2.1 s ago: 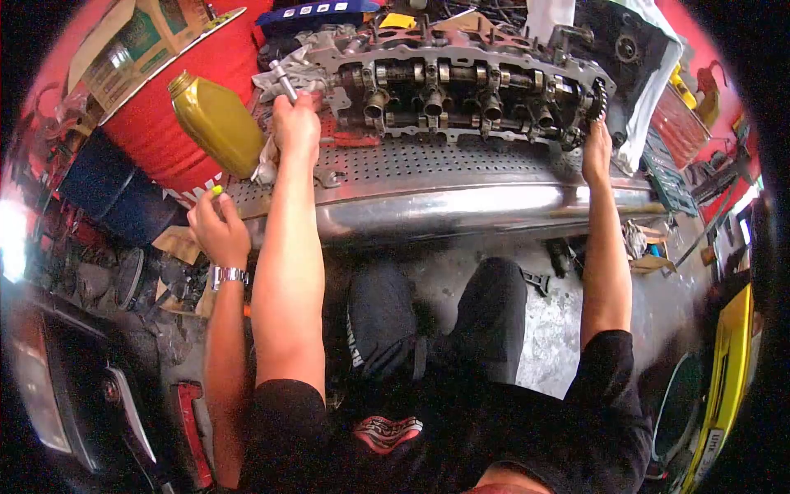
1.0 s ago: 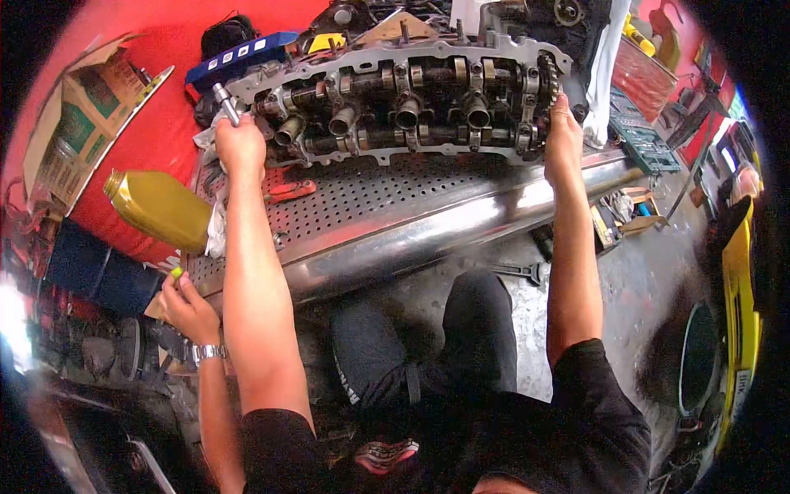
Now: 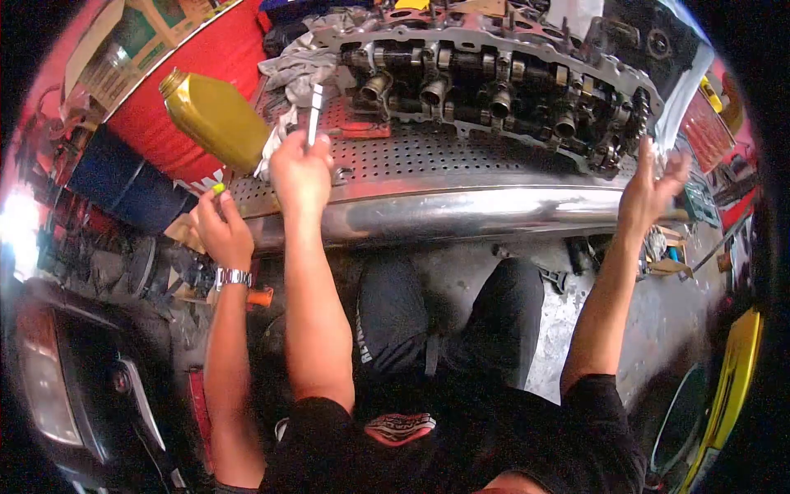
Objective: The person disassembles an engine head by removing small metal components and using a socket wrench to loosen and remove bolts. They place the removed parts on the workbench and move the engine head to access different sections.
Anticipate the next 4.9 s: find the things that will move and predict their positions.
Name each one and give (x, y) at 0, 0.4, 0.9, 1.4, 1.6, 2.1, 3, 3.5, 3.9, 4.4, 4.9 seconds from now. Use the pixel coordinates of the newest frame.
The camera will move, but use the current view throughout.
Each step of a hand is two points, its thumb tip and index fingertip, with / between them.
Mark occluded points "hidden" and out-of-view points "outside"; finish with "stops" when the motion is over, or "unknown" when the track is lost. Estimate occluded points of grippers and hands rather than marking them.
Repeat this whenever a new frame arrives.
engine cylinder head: (484, 89) (491, 86) (473, 81) (472, 82) (471, 77) (475, 79) (478, 79) (483, 73) (482, 66) (483, 68) (481, 58)
steel socket extension bar: (314, 117) (347, 138) (356, 140) (362, 141) (363, 141) (302, 67) (324, 62) (317, 60) (316, 60) (253, 75) (380, 34)
left hand: (322, 136)/(321, 138) (350, 160)/(343, 157) (349, 157)/(341, 155) (357, 159)/(345, 155) (358, 160)/(347, 156) (308, 59)/(311, 67) (328, 67)/(323, 66) (327, 63)/(323, 60) (330, 66)/(325, 61) (284, 71)/(282, 78) (403, 53)/(388, 42)
right hand: (643, 130)/(662, 125) (450, 70)/(459, 12) (463, 59)/(449, 17) (473, 59)/(464, 31) (469, 55)/(463, 27) (525, 23)/outside (632, 115)/(625, 109) (637, 101)/(626, 103) (634, 91)/(621, 96) (635, 91)/(621, 94) (630, 88)/(611, 91)

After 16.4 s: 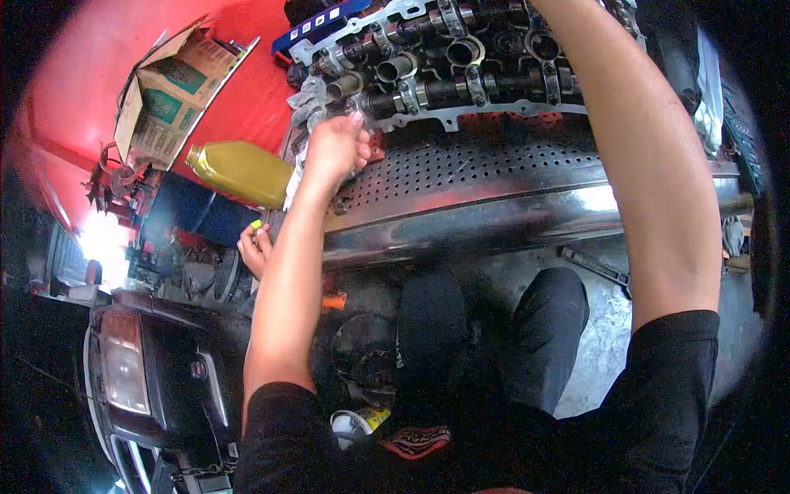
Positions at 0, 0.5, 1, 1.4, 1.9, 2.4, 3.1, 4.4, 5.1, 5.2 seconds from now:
engine cylinder head: hidden hidden hidden (467, 58) (460, 59) (467, 65) (467, 74) stops
red-handled ratchet wrench: (375, 153) (375, 153) (375, 153) (375, 153) (375, 153) hidden hidden (330, 166) (294, 216) (285, 227)

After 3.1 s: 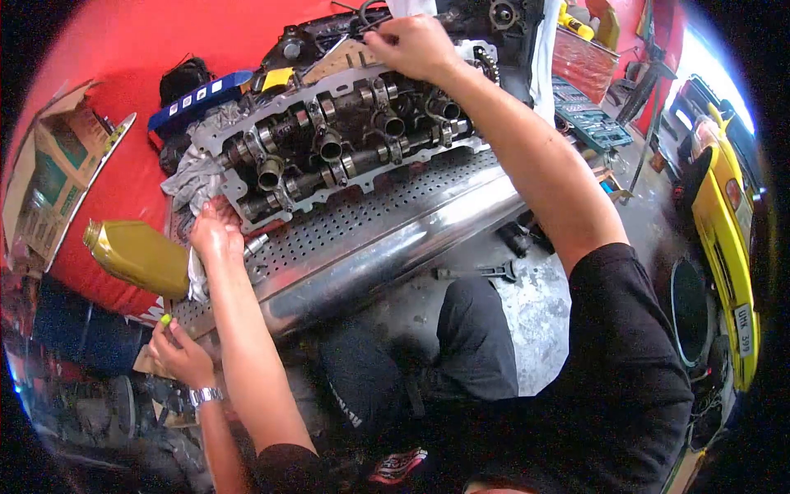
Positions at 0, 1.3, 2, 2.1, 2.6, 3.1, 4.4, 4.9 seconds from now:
steel socket extension bar: (254, 246) (254, 246) hidden hidden hidden hidden (288, 230) (292, 227)
red-handled ratchet wrench: hidden (225, 245) (202, 304) (194, 319) (183, 231) (204, 106) (387, 278) (385, 284)
left hand: (205, 202)/(220, 194) (219, 274)/(213, 258) (208, 325)/(198, 323) (209, 331)/(202, 329) (206, 259)/(198, 257) (217, 122)/(207, 126) (293, 251)/(284, 265) (301, 257)/(286, 258)
right hand: (363, 39)/(382, 39) (405, 223)/(407, 196) (230, 274)/(204, 260) (216, 265)/(197, 251) (216, 254)/(216, 245) (222, 258)/(218, 253) (359, 306)/(373, 281) (357, 310)/(376, 297)

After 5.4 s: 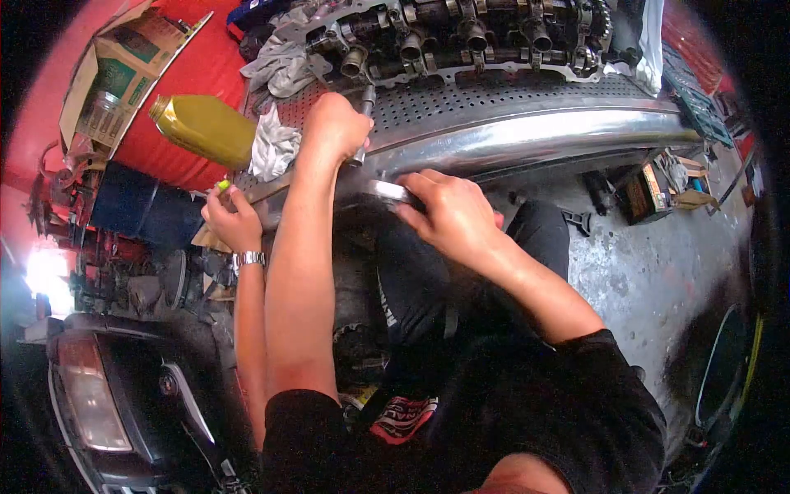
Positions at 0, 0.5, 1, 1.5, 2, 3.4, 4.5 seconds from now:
steel socket extension bar: (365, 121) (366, 125) (364, 120) (355, 111) (351, 120) (371, 91) hidden
red-handled ratchet wrench: (426, 203) (415, 177) (416, 154) (402, 118) (382, 146) (299, 164) (366, 133)
left hand: (365, 122)/(357, 130) (372, 124)/(359, 128) (354, 125)/(337, 112) (390, 170)/(346, 129) (366, 171)/(360, 147) (315, 138)/(320, 134) (365, 139)/(357, 115)
right hand: (400, 207)/(410, 193) (387, 191)/(399, 177) (385, 186)/(389, 176) (392, 159)/(392, 153) (396, 145)/(396, 138) (374, 147)/(356, 132) (370, 136)/(357, 126)

